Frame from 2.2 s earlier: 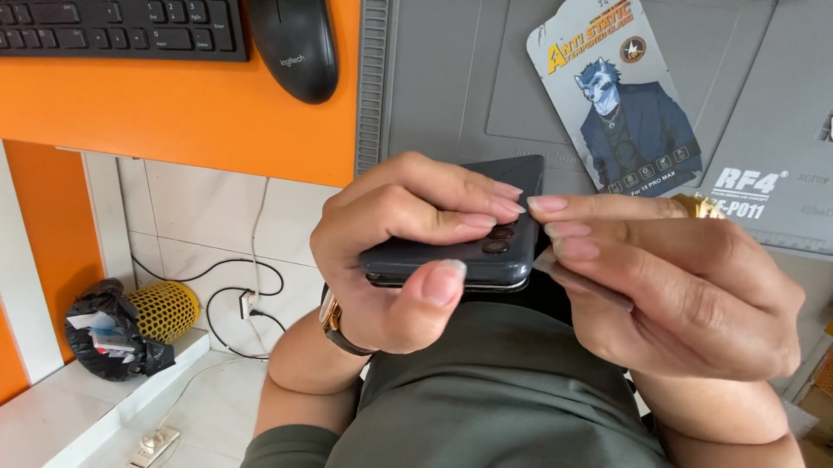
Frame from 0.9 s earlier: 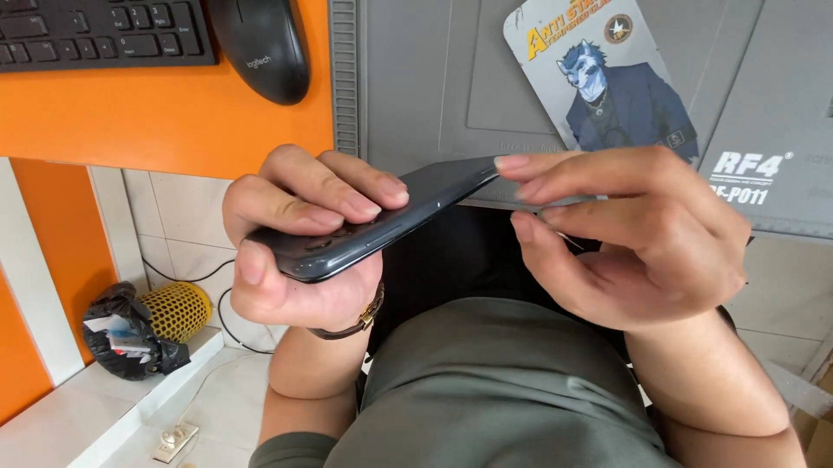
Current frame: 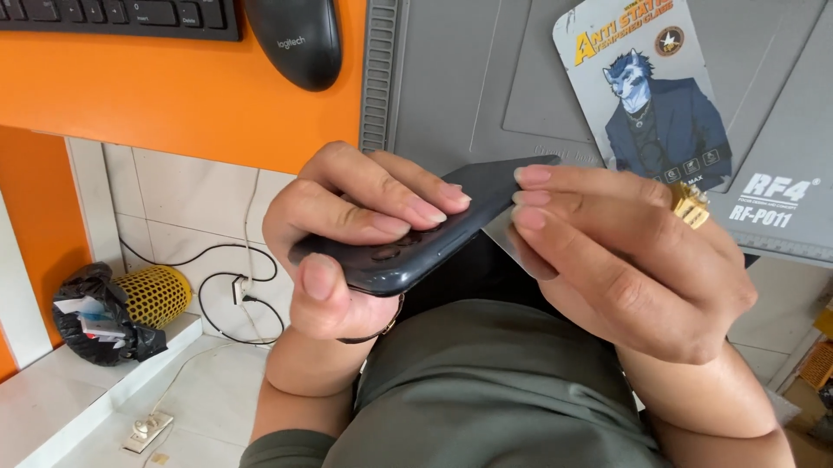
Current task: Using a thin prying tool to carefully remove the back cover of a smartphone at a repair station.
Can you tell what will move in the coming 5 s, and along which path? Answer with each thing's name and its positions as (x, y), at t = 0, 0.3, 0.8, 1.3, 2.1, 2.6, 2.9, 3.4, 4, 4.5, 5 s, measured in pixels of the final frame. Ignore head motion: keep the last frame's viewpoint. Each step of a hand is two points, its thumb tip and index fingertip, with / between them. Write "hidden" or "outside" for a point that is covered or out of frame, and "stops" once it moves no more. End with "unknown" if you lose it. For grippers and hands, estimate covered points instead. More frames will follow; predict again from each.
dark gray smartphone: (436, 227) (473, 240) (495, 243) (508, 249) (516, 248) (520, 246) (516, 251) (520, 256) (527, 252) (514, 251) (494, 248)
thin metal prying card: (518, 244) (534, 290) (564, 291) (568, 290) (572, 289) (570, 293) (580, 307) (630, 325) (628, 299) (567, 301) (569, 324)
left hand: (318, 266)/(396, 230) (379, 287)/(438, 245) (426, 301)/(495, 259) (434, 302)/(497, 275) (453, 302)/(509, 271) (449, 312)/(510, 275) (477, 318)/(529, 286) (532, 329)/(568, 300) (506, 318)/(545, 274) (450, 329)/(505, 281) (453, 329)/(503, 293)
right hand: (512, 213)/(536, 219) (530, 271)/(549, 263) (558, 248)/(582, 266) (566, 243)/(577, 255) (583, 238)/(583, 262) (574, 236)/(575, 265) (563, 240)/(590, 266) (578, 296)/(621, 276) (570, 271)/(666, 272) (545, 273)/(577, 254) (574, 278)/(573, 277)

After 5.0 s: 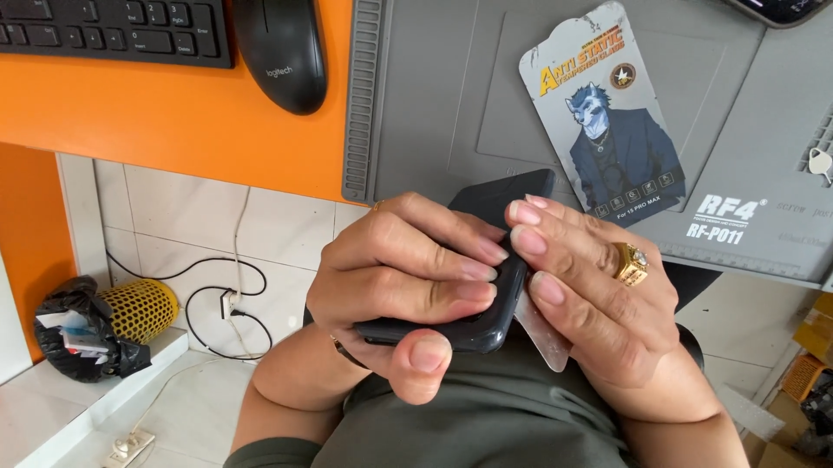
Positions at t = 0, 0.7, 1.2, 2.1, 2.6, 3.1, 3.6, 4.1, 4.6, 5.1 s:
dark gray smartphone: (471, 260) (477, 261) (486, 269) (500, 280) (509, 257) (478, 234) (479, 251) (495, 260) (479, 281) (455, 281)
thin metal prying card: (541, 330) (542, 343) (576, 347) (608, 333) (611, 301) (646, 213) outside outside outside (755, 292)
left hand: (431, 333)/(478, 301) (423, 338)/(476, 307) (469, 353)/(502, 322) (505, 340)/(524, 320) (510, 340)/(527, 268) (419, 287)/(457, 219) (435, 309)/(458, 222) (460, 320)/(454, 224) (454, 348)/(458, 247) (404, 346)/(442, 249)
right hand: (547, 288)/(543, 286) (550, 306)/(553, 304) (540, 308)/(544, 291) (555, 306)/(576, 299) (600, 252)/(614, 266) (667, 207)/(625, 225) outside outside (801, 318)/outside outside/(796, 304)

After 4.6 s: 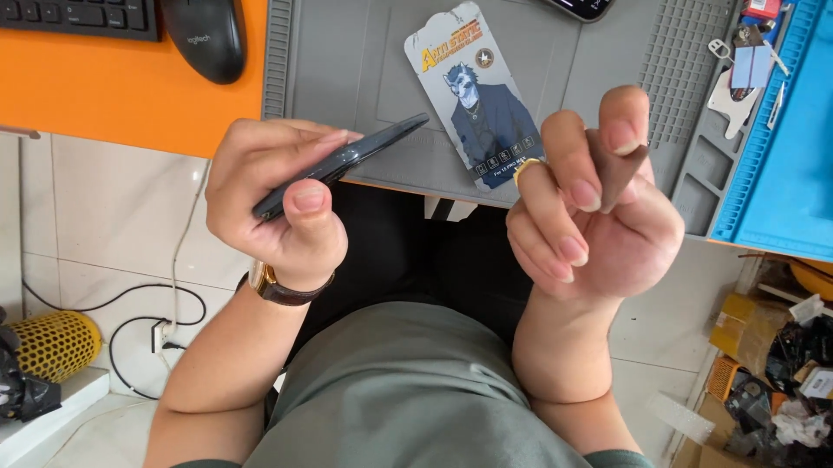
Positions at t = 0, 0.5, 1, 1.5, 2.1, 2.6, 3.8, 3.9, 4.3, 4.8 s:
dark gray smartphone: (341, 159) (321, 158) (319, 148) (308, 144) (297, 136) (301, 138) (321, 155) stops
thin metal prying card: (616, 166) (532, 150) (484, 153) (482, 165) (550, 153) (534, 159) (407, 218) (407, 218) (399, 210) (405, 205)
left hand: (308, 190)/(333, 147) (269, 195)/(319, 148) (281, 193)/(315, 149) (253, 186)/(303, 140) (230, 168)/(287, 129) (232, 175)/(290, 132) (280, 207)/(325, 173) (280, 207)/(325, 173) (273, 205)/(324, 173) (266, 204)/(323, 176)
right hand: (585, 190)/(624, 155) (588, 123)/(543, 140) (537, 121)/(479, 148) (504, 150)/(490, 158) (560, 150)/(571, 135) (537, 153)/(562, 159) (416, 212)/(439, 212) (417, 214)/(437, 215) (406, 190)/(428, 201) (420, 201)/(423, 197)

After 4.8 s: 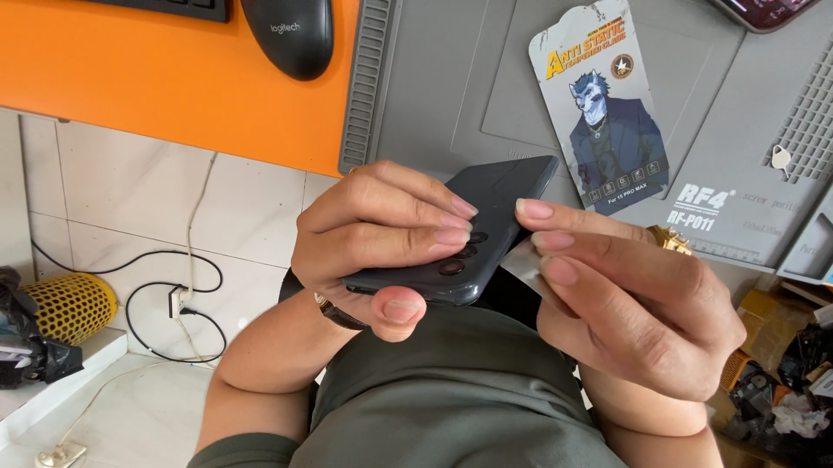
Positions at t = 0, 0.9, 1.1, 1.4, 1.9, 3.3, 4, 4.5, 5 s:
dark gray smartphone: (469, 231) (447, 221) (460, 219) (469, 225) (497, 237) (516, 239) (525, 234) (503, 198) (497, 206)
thin metal prying card: (531, 270) (504, 273) (542, 256) (566, 251) (569, 294) (585, 320) (609, 303) (738, 219) (766, 232)
left hand: (407, 297)/(452, 244) (395, 270)/(442, 230) (431, 265)/(462, 238) (457, 262)/(492, 245) (501, 288)/(519, 277) (527, 297)/(535, 293) (525, 285)/(540, 266) (431, 227)/(466, 201) (429, 227)/(452, 206)
right hand: (544, 262)/(565, 271) (487, 258)/(528, 276) (533, 230)/(561, 244) (582, 219)/(575, 237) (532, 260)/(588, 266) (569, 305)/(583, 273) (622, 303)/(609, 263) (749, 226)/(725, 227) (781, 239)/(758, 245)

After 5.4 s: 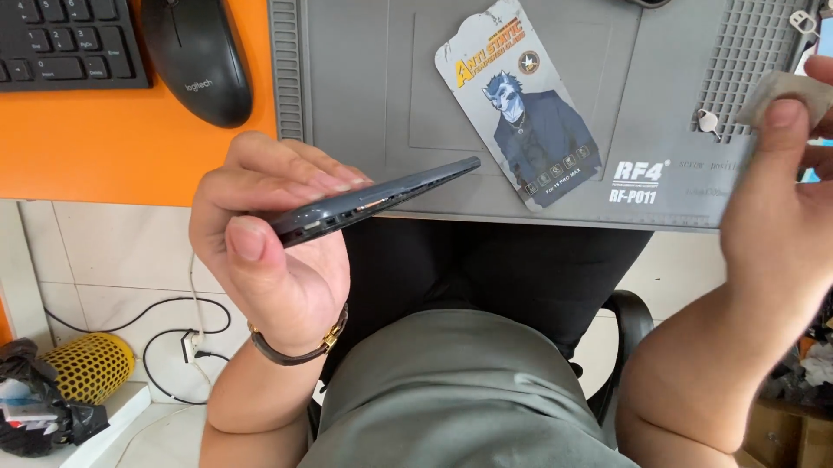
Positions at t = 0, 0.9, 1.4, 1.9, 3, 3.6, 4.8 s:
dark gray smartphone: (364, 204) (424, 234) (463, 232) (476, 219) (376, 150) (383, 116) (469, 334)
thin metal prying card: (785, 100) (683, 111) stops
left hand: (248, 229)/(307, 203) (464, 275)/(432, 206) (510, 236)/(408, 123) (541, 242)/(535, 263) (433, 237)/(336, 94) (455, 209)/(339, 66) (493, 390)/(471, 247)
right hand: (779, 105)/(803, 73) (530, 252)/(500, 233) (545, 262)/(504, 200) (599, 237)/(536, 207) (458, 241)/(462, 163) (435, 221)/(436, 129) (492, 358)/(465, 269)

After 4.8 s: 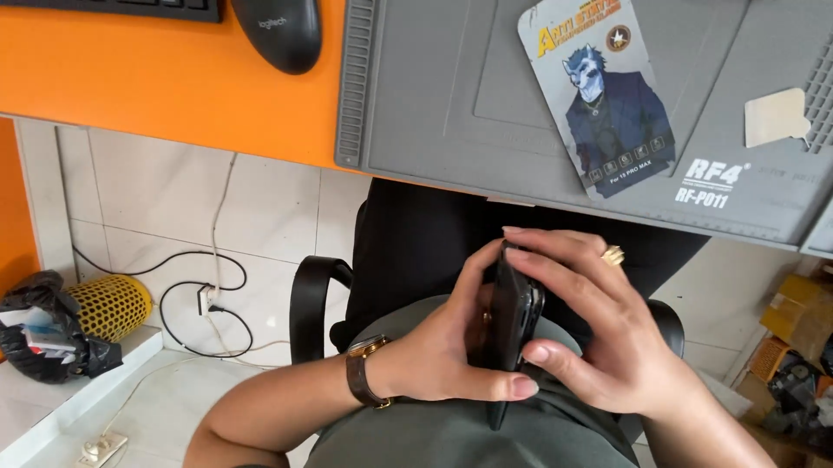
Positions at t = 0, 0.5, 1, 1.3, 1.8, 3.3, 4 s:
dark gray smartphone: (510, 325) (503, 341) (470, 295) (392, 123) (387, 125) (403, 112) (534, 110)
left hand: (528, 385)/(519, 236) (509, 399)/(515, 262) (497, 364)/(471, 205) (463, 150)/(404, 112) (485, 155)/(433, 122) (478, 134)/(385, 70) (499, 170)/(485, 55)
right hand: (536, 352)/(517, 258) (516, 372)/(518, 283) (541, 379)/(556, 274) (519, 201)/(531, 208) (533, 187)/(530, 204) (560, 246)/(573, 211) (581, 129)/(627, 44)

